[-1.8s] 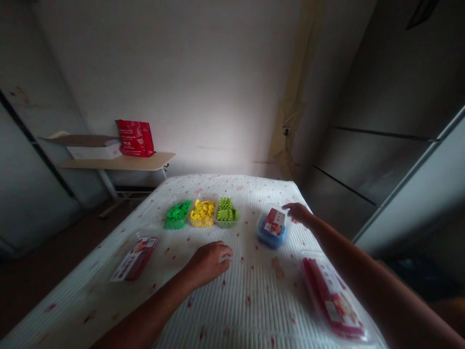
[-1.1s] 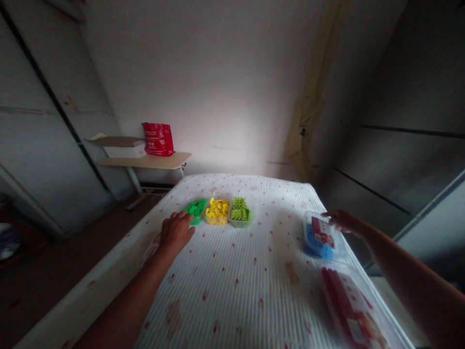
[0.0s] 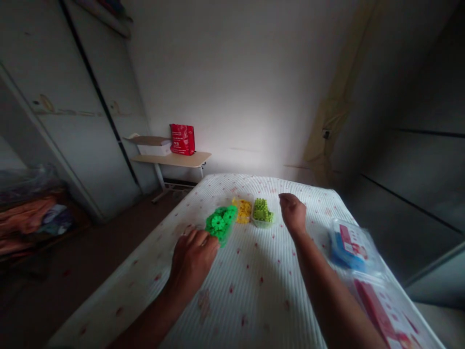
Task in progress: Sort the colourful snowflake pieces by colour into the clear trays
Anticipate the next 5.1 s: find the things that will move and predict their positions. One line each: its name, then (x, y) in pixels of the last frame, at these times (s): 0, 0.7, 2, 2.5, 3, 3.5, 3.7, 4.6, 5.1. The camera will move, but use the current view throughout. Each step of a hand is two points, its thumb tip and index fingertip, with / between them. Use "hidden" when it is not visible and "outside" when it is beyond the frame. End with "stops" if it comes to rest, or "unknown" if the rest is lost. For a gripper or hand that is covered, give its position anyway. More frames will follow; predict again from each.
clear tray of dark green pieces: (221, 223) (244, 275) stops
clear lid with red and white label: (189, 236) (187, 235) (183, 236) (228, 248) (245, 266) stops
left hand: (216, 244)/(215, 247) (202, 261)/(204, 245) (187, 244)/(174, 232) (228, 268)/(218, 241) (251, 294)/(240, 261) (238, 231)/(233, 241) (239, 233)/(238, 239) (238, 234)/(237, 240) (234, 234)/(232, 244)
right hand: (282, 199)/(278, 196) (290, 226)/(287, 222) (290, 229)/(286, 226) (287, 220)/(283, 217) (266, 238)/(263, 242) (263, 236)/(266, 245) stops

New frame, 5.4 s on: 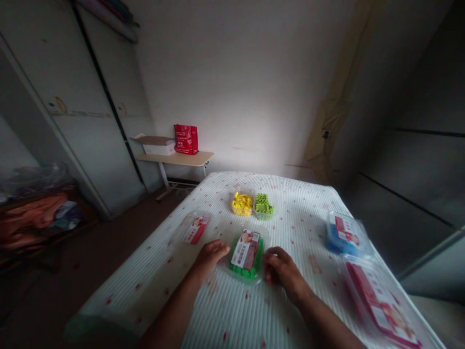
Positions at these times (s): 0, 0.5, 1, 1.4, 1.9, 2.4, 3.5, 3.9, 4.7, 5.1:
clear tray of dark green pieces: (247, 258) (247, 259) (246, 258) (248, 260) (270, 261) (305, 205) (324, 206) (329, 207) stops
clear tray of yellow pieces: (242, 204) (242, 204) (242, 204) (242, 204) (242, 204) (242, 204) (242, 204) (243, 202) (237, 247) (240, 251)
clear lid with red and white label: (246, 250) (245, 251) (245, 251) (247, 253) (270, 254) (307, 201) (326, 203) (331, 203) stops
left hand: (230, 247)/(223, 255) (228, 251)/(227, 257) (228, 253)/(227, 257) (229, 259)/(225, 266) (251, 267)/(244, 273) (284, 239)/(284, 241) (236, 216)/(238, 206) (240, 212)/(240, 210) (222, 273)/(229, 271) (202, 240)/(194, 220)
right hand: (267, 254)/(267, 256) (263, 263)/(264, 267) (262, 263)/(265, 263) (264, 264)/(267, 268) (288, 267)/(295, 271) (320, 209)/(327, 213) unknown

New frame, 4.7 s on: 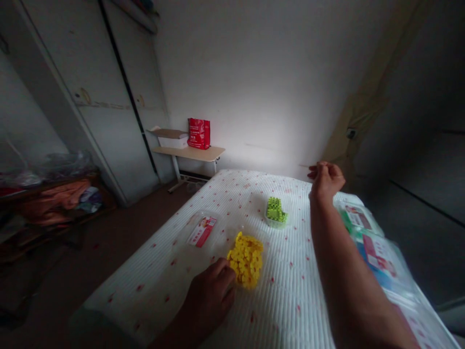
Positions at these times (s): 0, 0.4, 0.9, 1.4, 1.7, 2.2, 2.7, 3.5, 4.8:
clear lid with red and white label: (201, 231) (203, 231) (198, 226) (246, 257) (250, 258) (250, 254) (248, 255) stops
left hand: (227, 288)/(235, 286) (208, 244)/(200, 222) (200, 236)/(192, 222) (247, 285)/(243, 253) (258, 290)/(246, 255) (262, 282)/(246, 250) (236, 235)/(235, 233) (245, 228)/(241, 232) (231, 256)/(224, 264)
right hand: (322, 164)/(320, 166) (316, 218)/(314, 218) (309, 225)/(306, 225) (310, 225)/(307, 226) (310, 225)/(307, 226) (269, 234)/(268, 237) (264, 233)/(266, 238) (266, 232)/(270, 238) (267, 243)/(270, 247)

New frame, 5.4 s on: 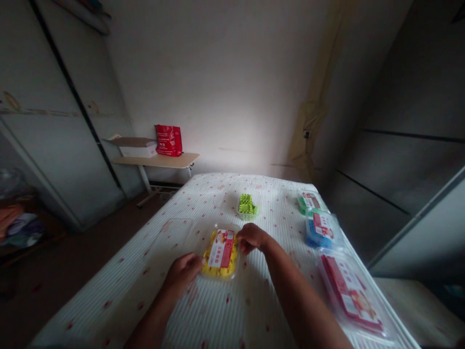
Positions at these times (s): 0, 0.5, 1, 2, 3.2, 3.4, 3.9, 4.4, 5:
clear tray of yellow pieces: (220, 255) (267, 212) (281, 208) (282, 198) stops
clear lid with red and white label: (221, 249) (267, 209) (281, 204) (285, 194) stops
plain clear plastic lid: (170, 238) (170, 238) (170, 238) (170, 238) (176, 231) (211, 226) (229, 232) stops
left hand: (206, 259)/(199, 270) (231, 253)/(229, 259) (232, 261)/(228, 267) (230, 264)/(229, 270) (190, 238)/(188, 226) (213, 241)/(210, 226) (232, 238)/(224, 226) (218, 214)/(218, 212) (217, 215)/(217, 220)
right hand: (238, 239)/(238, 245) (278, 200)/(279, 203) (282, 193)/(283, 190) (279, 203)/(276, 196) (242, 226)/(244, 215) (240, 214)/(240, 211) (243, 219)/(241, 212) (245, 218)/(243, 214) (241, 212)/(239, 216)

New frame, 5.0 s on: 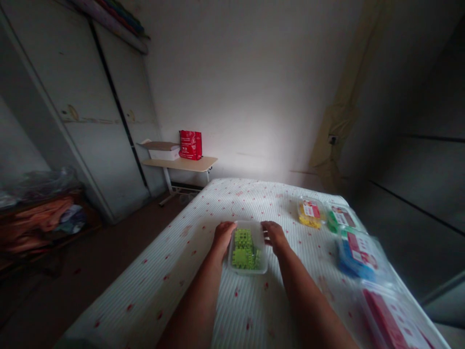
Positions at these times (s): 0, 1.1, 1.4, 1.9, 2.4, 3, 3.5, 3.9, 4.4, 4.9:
clear tray of lime green pieces: (246, 250) (246, 250) (246, 250) (245, 252) (245, 251) (245, 251) (248, 250) (281, 256) (309, 249) (316, 248)
plain clear plastic lid: (248, 245) (247, 247) (248, 246) (247, 247) (248, 247) (248, 247) (251, 247) (286, 252) (316, 246) (323, 245)
left hand: (236, 224)/(237, 229) (237, 226)/(238, 228) (237, 225)/(238, 229) (238, 230)/(240, 231) (243, 249)/(243, 239) (241, 246)/(243, 238) (245, 247)/(245, 242) (279, 250)/(280, 247) (305, 243)/(306, 240) (311, 241)/(310, 241)
right hand: (262, 223)/(260, 227) (259, 224)/(259, 230) (259, 223)/(259, 232) (259, 230)/(256, 233) (257, 251)/(254, 242) (256, 246)/(255, 242) (334, 261)/(329, 235) (434, 278)/(431, 277) (398, 269)/(390, 270) (400, 271)/(387, 272)

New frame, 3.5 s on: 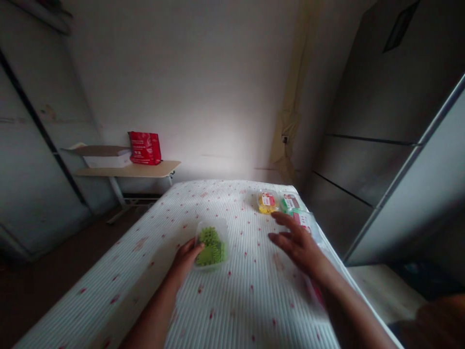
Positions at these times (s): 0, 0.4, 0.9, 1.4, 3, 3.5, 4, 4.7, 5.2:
clear tray of lime green pieces: (211, 247) (242, 244) (266, 233) (271, 231) (140, 249) (120, 268) (124, 266) (124, 269) (125, 269)
lidded clear box of red pieces: (318, 291) (318, 291) (318, 291) (318, 291) (318, 291) (299, 290) (280, 289) (181, 220) hidden
plain clear plastic lid: (212, 242) (243, 240) (268, 230) (273, 227) (139, 245) (119, 263) (123, 261) (124, 263) (124, 264)
left hand: (206, 244)/(208, 240) (238, 240)/(240, 237) (261, 229)/(263, 227) (265, 226)/(266, 227) (118, 257)/(112, 263) (90, 278)/(82, 286) (96, 279)/(98, 280) (96, 280)/(100, 276) (95, 280)/(102, 277)
right hand: (272, 235)/(271, 216) (340, 233)/(340, 233) (322, 233)/(319, 235) (323, 234)/(317, 237) (326, 245)/(319, 245) unknown

